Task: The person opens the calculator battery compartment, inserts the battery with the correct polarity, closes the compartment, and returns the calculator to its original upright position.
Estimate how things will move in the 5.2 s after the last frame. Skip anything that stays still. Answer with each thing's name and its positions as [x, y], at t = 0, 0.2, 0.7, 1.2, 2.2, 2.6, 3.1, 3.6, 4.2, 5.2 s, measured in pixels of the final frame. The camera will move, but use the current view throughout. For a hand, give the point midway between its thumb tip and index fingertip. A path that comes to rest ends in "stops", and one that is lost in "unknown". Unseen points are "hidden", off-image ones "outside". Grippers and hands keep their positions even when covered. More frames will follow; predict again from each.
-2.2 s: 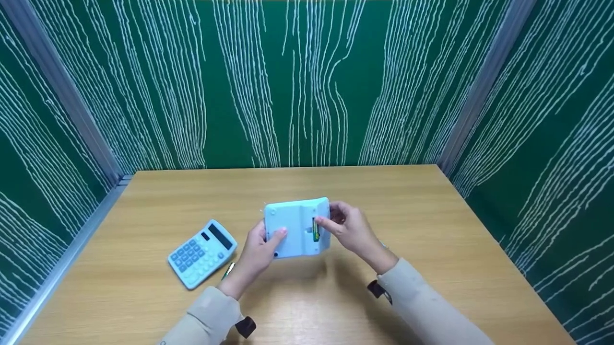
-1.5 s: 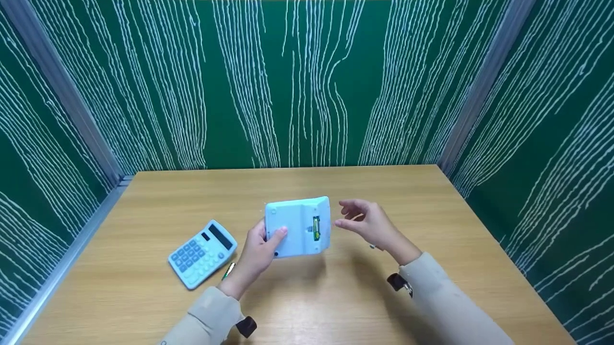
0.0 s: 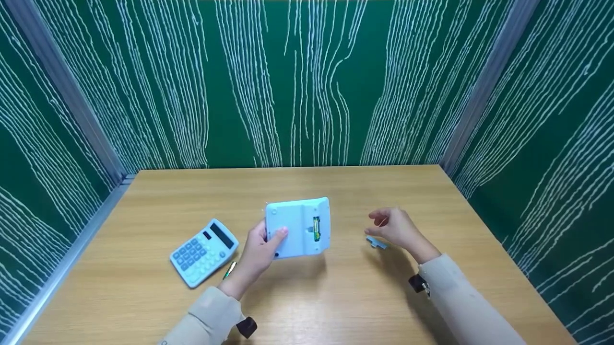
small light blue battery cover: [376, 242] [376, 242] [376, 242] [374, 240] [373, 240] [372, 235] [370, 225] [367, 221] [362, 217] [348, 217]
right hand: [379, 221] [381, 224] [383, 232] [385, 241] [383, 243] [382, 236] [380, 227] [376, 221] [371, 217] [357, 217]

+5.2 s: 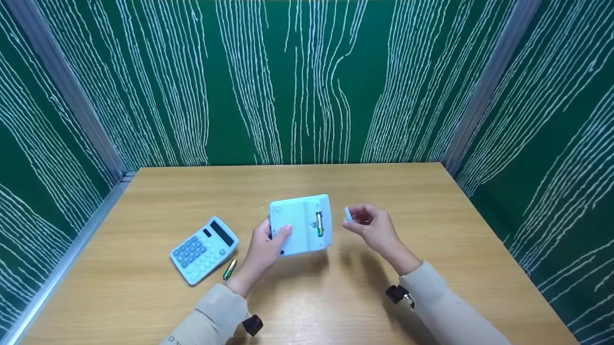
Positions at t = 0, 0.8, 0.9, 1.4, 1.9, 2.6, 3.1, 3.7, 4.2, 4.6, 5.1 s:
small light blue battery cover: [348, 216] [336, 218] [335, 218] [327, 219] [326, 220] [326, 220] [326, 223] [325, 224] [325, 225] [326, 226] [327, 229]
right hand: [358, 215] [345, 218] [344, 218] [338, 220] [336, 220] [337, 222] [338, 224] [341, 217] [340, 216] [341, 217] [342, 221]

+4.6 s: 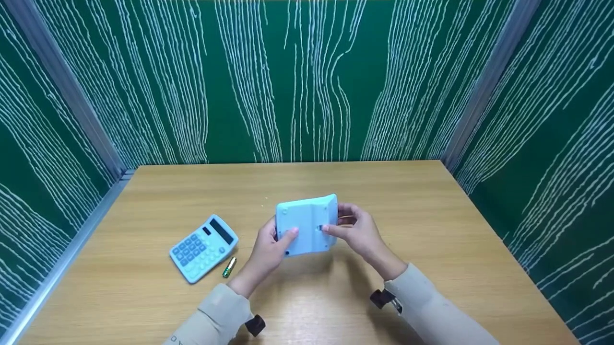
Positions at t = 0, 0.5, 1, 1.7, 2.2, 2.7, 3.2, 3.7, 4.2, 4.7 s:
left hand: [308, 218] [311, 222] [308, 218] [310, 222] [314, 227] [317, 231] [319, 237] [323, 239] [319, 226] [305, 211]

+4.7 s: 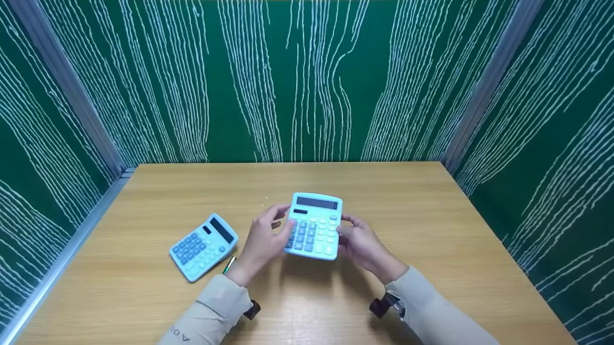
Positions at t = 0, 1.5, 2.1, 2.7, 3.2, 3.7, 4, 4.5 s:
light blue calculator: [314, 226] [318, 224] [331, 216] [341, 223] [345, 225] [347, 229] [347, 232] [347, 235]
left hand: [305, 211] [306, 217] [319, 211] [330, 219] [334, 222] [336, 227] [337, 230] [337, 233]
right hand: [349, 219] [352, 214] [364, 210] [372, 216] [377, 218] [379, 222] [378, 226] [379, 230]

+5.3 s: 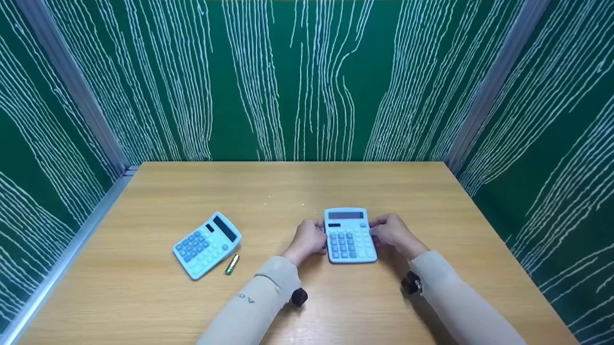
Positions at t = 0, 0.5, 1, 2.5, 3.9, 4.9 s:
left hand: [336, 230] [324, 221] [309, 215] [256, 203] [200, 213] [180, 233]
right hand: [381, 228] [376, 215] [369, 207] [331, 202] [284, 213] [259, 225]

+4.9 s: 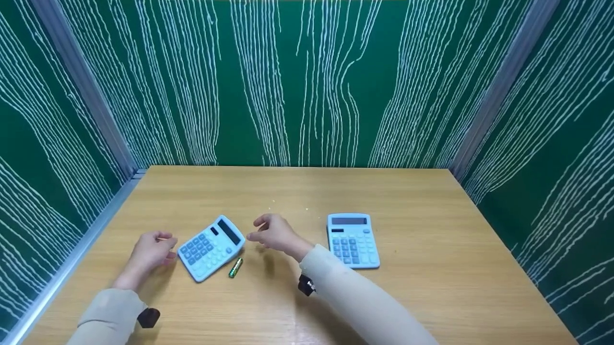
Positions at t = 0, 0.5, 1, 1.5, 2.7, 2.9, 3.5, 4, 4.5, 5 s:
light blue calculator: [212, 248] [212, 248] [212, 248] [213, 248] [220, 235] [224, 234] [237, 229] [250, 223] [263, 220] [272, 217]
left hand: [185, 235] [189, 243] [191, 248] [190, 244] [202, 229] [206, 227] [219, 220] [233, 212] [245, 209] [254, 205]
right hand: [263, 229] [257, 236] [253, 237] [252, 241] [263, 232] [267, 231] [278, 221] [291, 214] [302, 212] [312, 211]

